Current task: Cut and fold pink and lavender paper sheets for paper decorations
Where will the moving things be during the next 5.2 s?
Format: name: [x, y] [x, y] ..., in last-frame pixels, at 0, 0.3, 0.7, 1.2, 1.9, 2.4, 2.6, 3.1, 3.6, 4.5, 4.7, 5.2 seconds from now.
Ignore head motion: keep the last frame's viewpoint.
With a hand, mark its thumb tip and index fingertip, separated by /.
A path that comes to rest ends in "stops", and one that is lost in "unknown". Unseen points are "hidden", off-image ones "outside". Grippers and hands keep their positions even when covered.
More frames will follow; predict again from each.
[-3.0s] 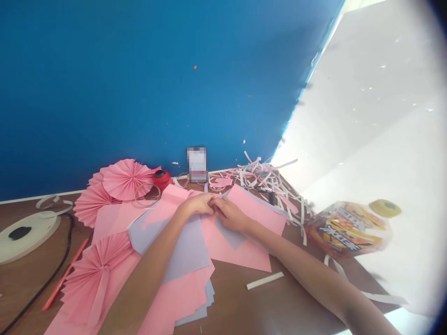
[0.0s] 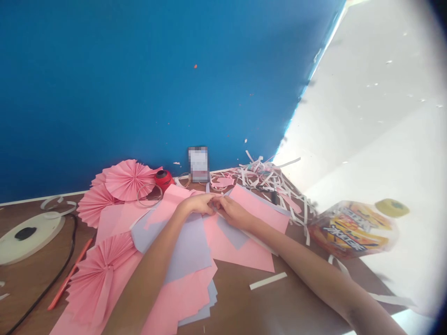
pink paper sheet with lavender backing: [260, 212] [260, 212] [260, 212] [260, 212] [260, 212] [260, 212] [256, 223] [255, 235] [249, 233] [240, 233] stops
long white tape backing strip: [256, 240] [256, 240] [256, 240] [256, 240] [256, 240] [256, 240] [242, 235] [232, 247] [225, 239] [218, 228] stops
left hand: [213, 214]/[218, 207] [212, 214]/[214, 207] [212, 214]/[214, 208] [213, 215]/[212, 209] [215, 215]/[213, 209] [214, 214]/[212, 208] [212, 213]/[213, 208] [212, 213]/[213, 208] [216, 213]/[215, 208] [226, 194]/[223, 200] stops
right hand: [219, 210]/[214, 207] [225, 213]/[213, 207] [227, 217]/[218, 211] [222, 212]/[219, 211] [226, 209]/[216, 203] [225, 218]/[215, 206] [226, 220]/[215, 198] [235, 209]/[235, 208] [243, 200]/[246, 202] [242, 203]/[246, 206] [237, 195]/[233, 193] [230, 197]/[223, 191]

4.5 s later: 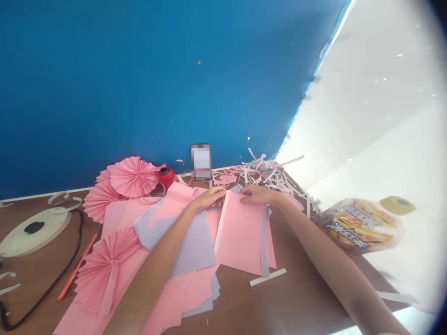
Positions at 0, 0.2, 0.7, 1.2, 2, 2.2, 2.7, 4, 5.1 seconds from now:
right hand: [244, 201]/[248, 203] [240, 193]/[235, 190] [232, 195]/[225, 188] [233, 195]/[224, 186] [233, 195]/[225, 182] [233, 195]/[225, 183] [233, 195]/[226, 183] [234, 196]/[228, 179] [235, 198]/[230, 180]

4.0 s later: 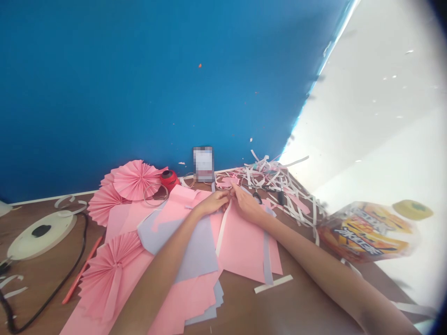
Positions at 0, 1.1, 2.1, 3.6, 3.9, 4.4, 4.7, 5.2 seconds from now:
pink paper sheet with lavender backing: [244, 236] [243, 234] [243, 215] [256, 274] [256, 273] [251, 249] [247, 237] [244, 231]
short lavender paper strip: hidden hidden hidden hidden hidden [237, 175] [245, 168] [239, 180]
left hand: [230, 199]/[229, 203] [230, 194]/[227, 199] [223, 186]/[222, 192] [216, 181]/[217, 181] [245, 219]/[243, 218] [247, 244]/[243, 233] [243, 232]/[240, 222] [235, 197]/[234, 203]
right hand: [238, 199]/[231, 182] [238, 200]/[233, 183] outside [231, 206]/[231, 206] unknown

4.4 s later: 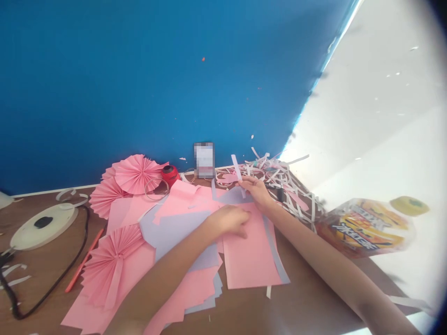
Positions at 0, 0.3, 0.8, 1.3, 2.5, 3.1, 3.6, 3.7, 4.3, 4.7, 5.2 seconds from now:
pink paper sheet with lavender backing: [250, 244] [246, 232] [244, 225] [251, 226] stops
short lavender paper strip: [237, 171] [246, 164] [240, 176] [236, 179] [230, 192] [236, 200] [233, 197] [233, 199] [225, 206] [224, 200] [226, 197]
left hand: [246, 238]/[243, 227] [243, 227]/[239, 217] [235, 192]/[234, 198] [235, 196]/[236, 202] [232, 194]/[229, 203] [234, 217]/[228, 221] [226, 212]/[218, 214] [227, 218]/[218, 219] [232, 208]/[225, 206] [231, 195]/[225, 198] [226, 188]/[223, 187]
right hand: [240, 180]/[239, 179] [244, 176]/[246, 180] [239, 179]/[241, 183] [233, 187]/[237, 190] [234, 186]/[236, 197] [235, 186]/[236, 188] [236, 187]/[239, 183] [235, 188]/[237, 185] [229, 196]/[230, 194] [229, 194]/[227, 187] [225, 209]/[229, 207]

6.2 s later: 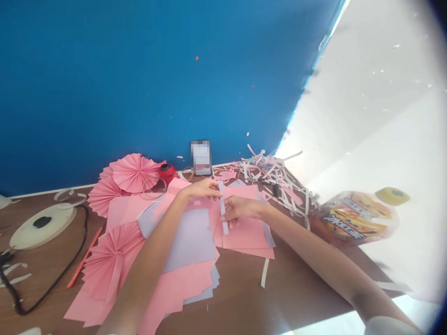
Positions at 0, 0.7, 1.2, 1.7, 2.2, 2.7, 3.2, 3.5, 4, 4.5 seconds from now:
short lavender paper strip: [223, 207] [224, 216] [224, 216] [223, 217] [223, 217] [222, 208] [222, 216] [222, 216] [222, 217] [226, 218]
left hand: [224, 196]/[223, 196] [224, 205]/[225, 202] [224, 206]/[223, 203] [224, 205]/[224, 203] [222, 207]/[217, 206] [222, 240]/[217, 238] [219, 248]/[217, 241] [216, 246]/[216, 241] [218, 249]/[216, 242] [220, 247]/[215, 242]
right hand: [224, 223]/[226, 218] [227, 234]/[227, 233] [226, 238]/[227, 237] [226, 237]/[227, 237] [227, 236]/[228, 237] [227, 237]/[226, 237] [227, 236]/[227, 236] [226, 236]/[228, 237] [226, 237]/[228, 237] [231, 238]/[231, 237]

